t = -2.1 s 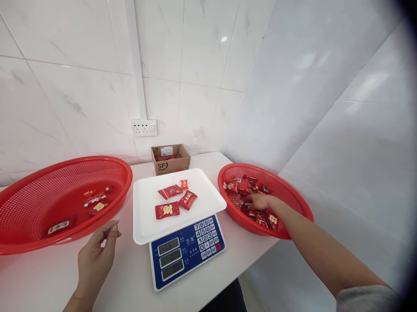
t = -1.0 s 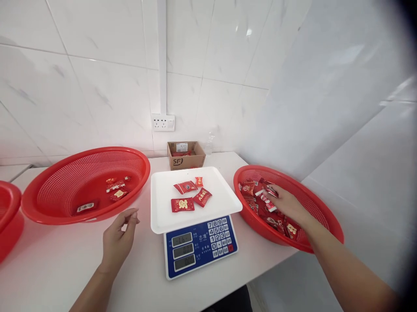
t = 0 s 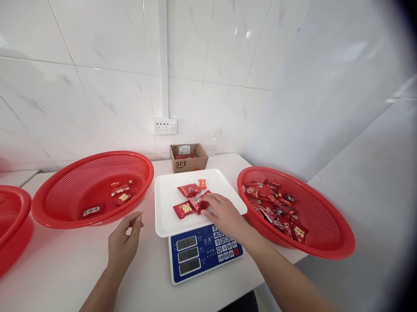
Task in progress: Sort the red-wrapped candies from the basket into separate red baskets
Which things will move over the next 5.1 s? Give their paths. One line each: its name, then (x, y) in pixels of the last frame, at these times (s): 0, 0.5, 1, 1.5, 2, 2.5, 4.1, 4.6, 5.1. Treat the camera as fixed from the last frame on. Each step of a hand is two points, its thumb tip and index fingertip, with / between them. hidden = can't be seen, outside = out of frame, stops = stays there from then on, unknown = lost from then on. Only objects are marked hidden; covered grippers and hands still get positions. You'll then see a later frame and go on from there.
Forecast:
red perforated plastic basket: (94, 188) (94, 188) (94, 188) (94, 188) (94, 188) (94, 188) (94, 188) (60, 233) (6, 304)
red candy with large gold emblem: (184, 209) (184, 209) (185, 209) (195, 209) (191, 206) stops
red candy with gold lettering: (208, 202) (209, 205) (214, 205) (218, 205) stops
left hand: (140, 219)/(140, 214) (140, 219)/(141, 215) (140, 219)/(140, 215) (141, 219)/(140, 215) (139, 219)/(139, 215) (140, 219)/(139, 214) (121, 215)/(120, 203) unknown
right hand: (203, 209)/(201, 202) (207, 205)/(205, 199) (196, 205)/(191, 199) (193, 210)/(191, 213) (206, 192)/(204, 187) (196, 211)/(191, 198) unknown

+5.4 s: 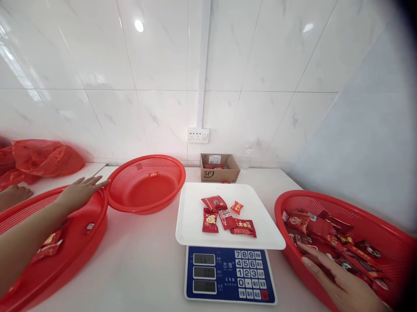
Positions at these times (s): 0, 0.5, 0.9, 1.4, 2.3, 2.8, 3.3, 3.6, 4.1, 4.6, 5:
red perforated plastic basket: (49, 243) (47, 231) stops
red candy with large gold emblem: (210, 220) (210, 220) (210, 220) (205, 216) (168, 184) stops
red candy with striped edge: (214, 203) (214, 203) (214, 203) (214, 203) (212, 199) (156, 192) stops
small orange candy: (237, 207) (237, 207) (237, 207) (237, 207) (237, 207) (237, 207) (237, 207) (237, 207) (208, 188) (183, 172) hidden
red candy with gold lettering: (243, 227) (243, 227) (243, 227) (243, 227) (243, 227) (243, 227) (243, 227) (243, 227) (246, 219) hidden hidden
left hand: (100, 184)/(109, 183) (151, 216)/(153, 211) (191, 205)/(190, 200) (197, 220)/(207, 214) (206, 200)/(214, 197) (216, 214)/(223, 202) (195, 188)/(205, 183) (203, 188)/(203, 182) (249, 224)/(247, 218) (190, 173)/(185, 172) (165, 166)/(162, 163)

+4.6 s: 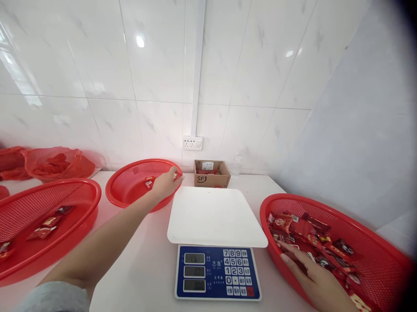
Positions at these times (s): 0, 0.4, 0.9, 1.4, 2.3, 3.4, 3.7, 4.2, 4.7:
red packet with black character: hidden hidden hidden hidden (219, 213) (202, 213) (203, 214) (204, 220) (214, 214)
dark red candy with white round label: hidden hidden hidden hidden (227, 194) (225, 210) (225, 215) stops
left hand: (184, 177)/(179, 176) (161, 169)/(158, 167) (150, 207)/(154, 212) (150, 210)/(155, 216) (151, 209)/(155, 214) (154, 207)/(152, 197) (148, 208)/(148, 202) (203, 212)/(197, 213) (214, 205)/(207, 205)

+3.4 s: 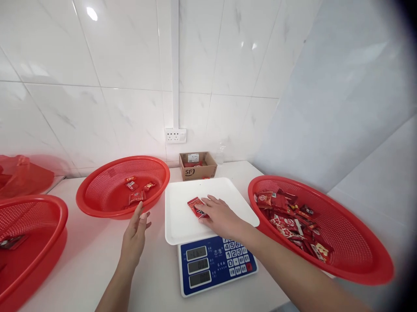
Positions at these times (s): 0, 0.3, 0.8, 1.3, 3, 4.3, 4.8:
red packet with black character: (197, 207) (198, 208) (199, 214) (211, 206) (195, 216) stops
dark red candy with gold label: hidden hidden hidden hidden hidden (215, 198) (196, 201)
handful of red and orange candies: hidden hidden hidden hidden hidden (227, 193) (211, 195)
left hand: (145, 212)/(140, 201) (138, 215)/(136, 208) (199, 206)/(193, 208) (213, 199)/(205, 199) (172, 241)/(171, 233) (184, 252)/(186, 248) (194, 217)/(186, 199)
right hand: (200, 218)/(195, 206) (204, 226)/(199, 209) (206, 223)/(198, 215) (215, 205)/(215, 217) (306, 249)/(297, 226) (223, 191)/(220, 186) (203, 194)/(203, 188)

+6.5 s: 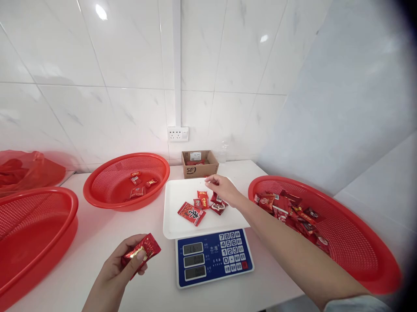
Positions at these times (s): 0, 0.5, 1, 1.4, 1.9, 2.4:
dark red candy with gold label: (141, 251) (147, 253) (153, 254) (179, 266) (205, 267) (204, 269)
left hand: (145, 246)/(147, 238) (151, 248)/(152, 241) (156, 249)/(156, 242) (186, 263)/(180, 259) (202, 261)/(200, 270) (202, 260)/(200, 280)
right hand: (206, 182)/(205, 183) (204, 206)/(198, 201) (217, 212)/(215, 204) (206, 260)/(204, 261) (209, 268)/(207, 286) (207, 268)/(214, 286)

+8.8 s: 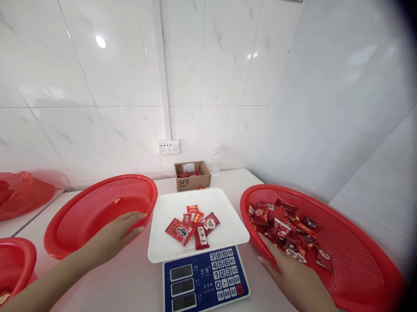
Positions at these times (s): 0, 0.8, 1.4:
left hand: (142, 226)/(145, 218) (181, 228)/(178, 229) (184, 225)/(180, 227)

